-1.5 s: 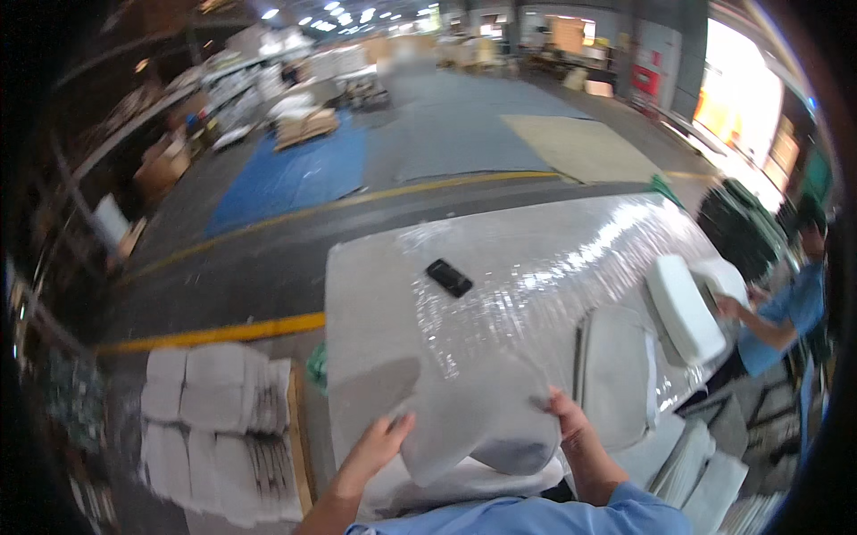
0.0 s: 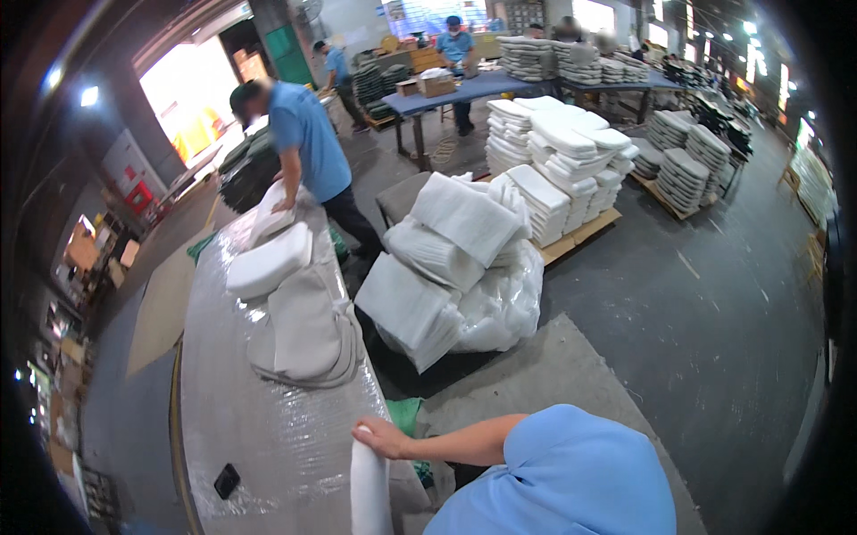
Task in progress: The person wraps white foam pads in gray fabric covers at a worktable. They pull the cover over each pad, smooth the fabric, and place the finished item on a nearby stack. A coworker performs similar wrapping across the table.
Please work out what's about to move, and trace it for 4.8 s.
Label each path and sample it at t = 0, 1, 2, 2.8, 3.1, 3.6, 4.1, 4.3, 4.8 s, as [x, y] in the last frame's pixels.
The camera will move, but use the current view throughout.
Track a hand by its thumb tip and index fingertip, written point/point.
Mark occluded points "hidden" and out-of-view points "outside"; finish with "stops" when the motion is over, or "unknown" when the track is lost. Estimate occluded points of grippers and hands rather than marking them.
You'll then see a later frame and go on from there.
white foam pad: [371, 492] [358, 508] [371, 524] [370, 510] [359, 510] [342, 521] stops
gray fabric cover: [305, 325] [305, 325] [305, 325] [298, 327] [282, 325] [294, 470] [314, 482] [305, 484] [313, 486]
left hand: outside/[365, 525] outside unknown
right hand: [349, 434]/[352, 433] [335, 430]/[335, 423] [355, 446]/[350, 443] [310, 378]/[303, 368] [275, 357]/[274, 357] [272, 450]/[263, 454] [267, 474]/[265, 476] [267, 474]/[255, 478] [281, 465]/[277, 465]

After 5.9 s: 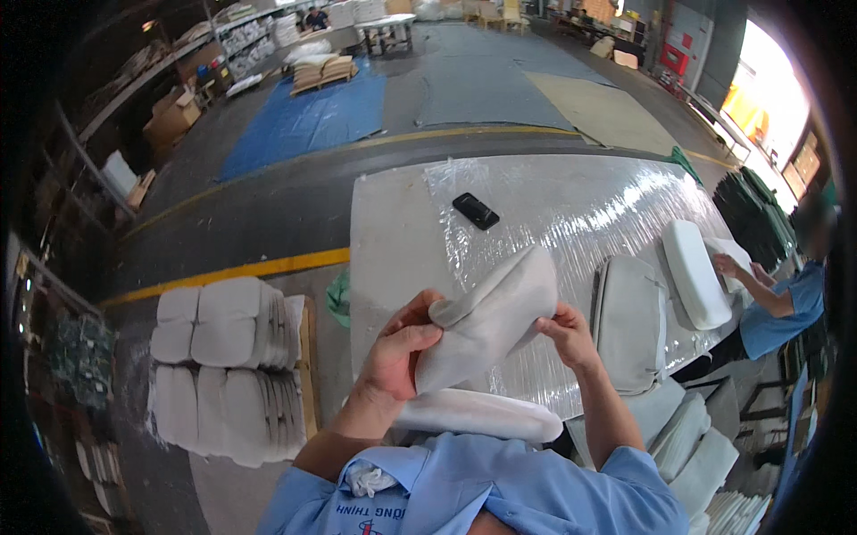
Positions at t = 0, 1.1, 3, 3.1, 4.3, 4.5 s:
gray fabric cover: [487, 318] [364, 441] [325, 362] [340, 359] [399, 436] [419, 471]
left hand: [430, 331]/[440, 306] [419, 381]/[413, 369] [369, 416]/[367, 393] [368, 415]/[367, 395] [327, 407]/[339, 392] [327, 357]/[342, 345]
right hand: [538, 319]/[533, 307] [449, 378]/[452, 391] [500, 374]/[494, 373] [508, 384]/[502, 377] [476, 481]/[473, 469] [471, 492]/[468, 481]

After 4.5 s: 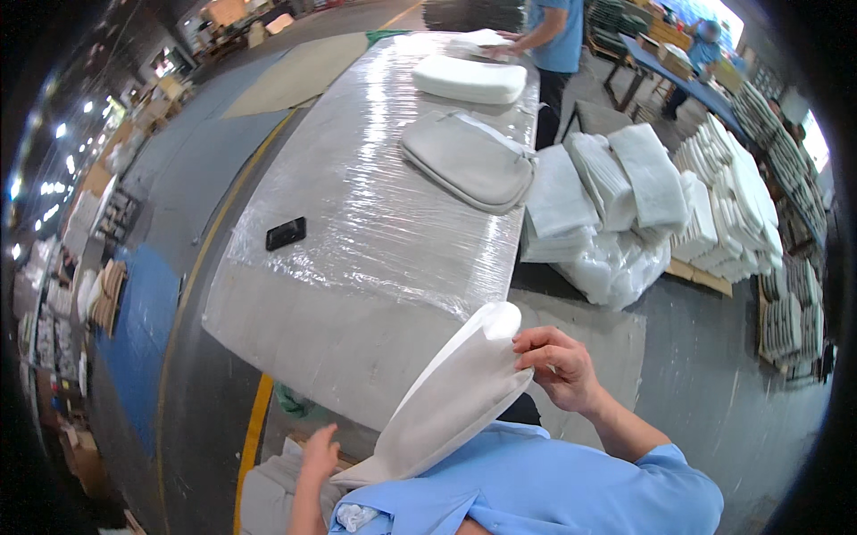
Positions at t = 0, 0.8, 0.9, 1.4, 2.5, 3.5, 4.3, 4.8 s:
white foam pad: [455, 345] [494, 326] stops
gray fabric cover: [449, 401] [461, 397] [460, 397] [449, 400] [432, 410] [443, 421] [434, 403] [422, 405]
left hand: [344, 442]/[339, 423] [484, 360]/[503, 341] [484, 368]/[503, 351] [491, 365]/[497, 346] [482, 370]/[471, 376] [488, 401]/[487, 398] [490, 371]/[487, 367] [484, 373]/[473, 375]
right hand: [535, 369]/[520, 366] [511, 347]/[478, 354] [509, 354]/[478, 355] [491, 393]/[470, 365] [468, 388]/[467, 376] [491, 425]/[479, 417] [490, 403]/[480, 393] [483, 389]/[495, 386]

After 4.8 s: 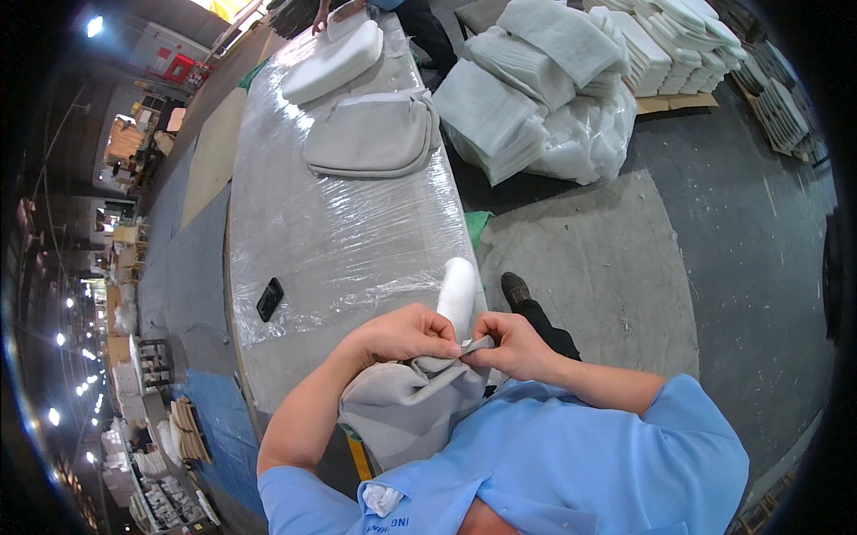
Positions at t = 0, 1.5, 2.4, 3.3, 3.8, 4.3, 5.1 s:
white foam pad: [457, 297] [457, 297] [453, 260] [461, 268] [461, 314] [437, 346] [430, 373]
gray fabric cover: [412, 404] [429, 377] [426, 337] [447, 345] [476, 363] [458, 366] [469, 383]
left hand: [456, 346]/[449, 352] [456, 310]/[450, 303] [450, 262]/[446, 271] [456, 272]/[461, 276] [448, 352]/[455, 362] [429, 376]/[422, 382] [432, 386]/[418, 394]
right hand: [467, 360]/[480, 350] [470, 324]/[474, 330] [459, 262]/[459, 274] [470, 263]/[466, 280] [498, 270]/[493, 273] [446, 287]/[448, 285] [449, 352]/[444, 347]

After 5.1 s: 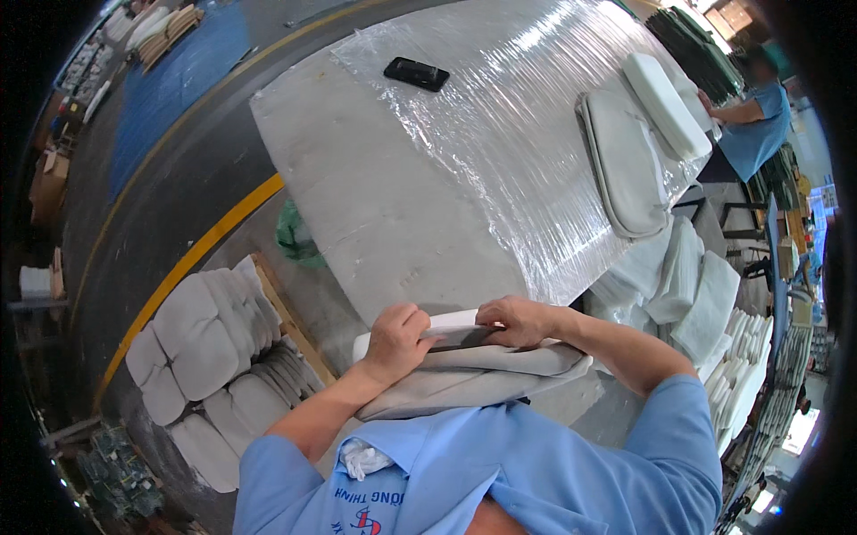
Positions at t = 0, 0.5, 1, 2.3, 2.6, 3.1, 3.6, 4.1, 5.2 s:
white foam pad: [449, 324] [462, 319] [450, 304] [484, 340] [526, 225] [616, 290] [509, 327] [530, 347] [525, 343]
gray fabric cover: [471, 376] [483, 370] [470, 359] [465, 351] [570, 328] [535, 350] [478, 328] [461, 358] [469, 373]
left hand: [446, 339]/[425, 325] [456, 328]/[457, 317] [453, 322]/[433, 318] [315, 281]/[317, 281] [406, 313]/[401, 295] [548, 278]/[542, 283] [501, 312]/[491, 307] [510, 341]/[496, 333] [516, 342]/[510, 336]
right hand: [488, 339]/[488, 329] [469, 316]/[466, 323] [474, 308]/[484, 299] [478, 357]/[478, 325] [577, 373]/[593, 348] [519, 404]/[531, 364] [446, 378]/[454, 347] [546, 401]/[538, 395] [539, 343]/[537, 343]

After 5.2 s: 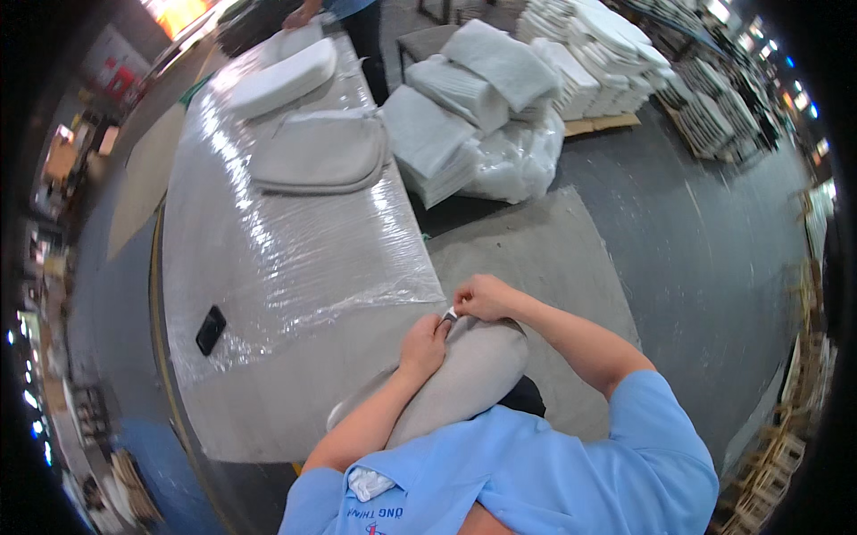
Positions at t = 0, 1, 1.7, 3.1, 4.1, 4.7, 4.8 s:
white foam pad: [449, 318] [469, 295] [481, 311] [476, 318] [487, 308] stops
gray fabric cover: [462, 379] [433, 368] [480, 375] [462, 373] [477, 368] stops
left hand: [447, 326]/[441, 329] [433, 309]/[438, 321] [459, 314]/[451, 328] [465, 300]/[458, 313] [479, 310]/[476, 310] stops
right hand: [455, 302]/[457, 301] [500, 299]/[473, 306] [493, 312]/[465, 329] [484, 329]/[472, 334] [495, 313]/[492, 313] [486, 312]/[489, 317] [486, 310]/[489, 315]

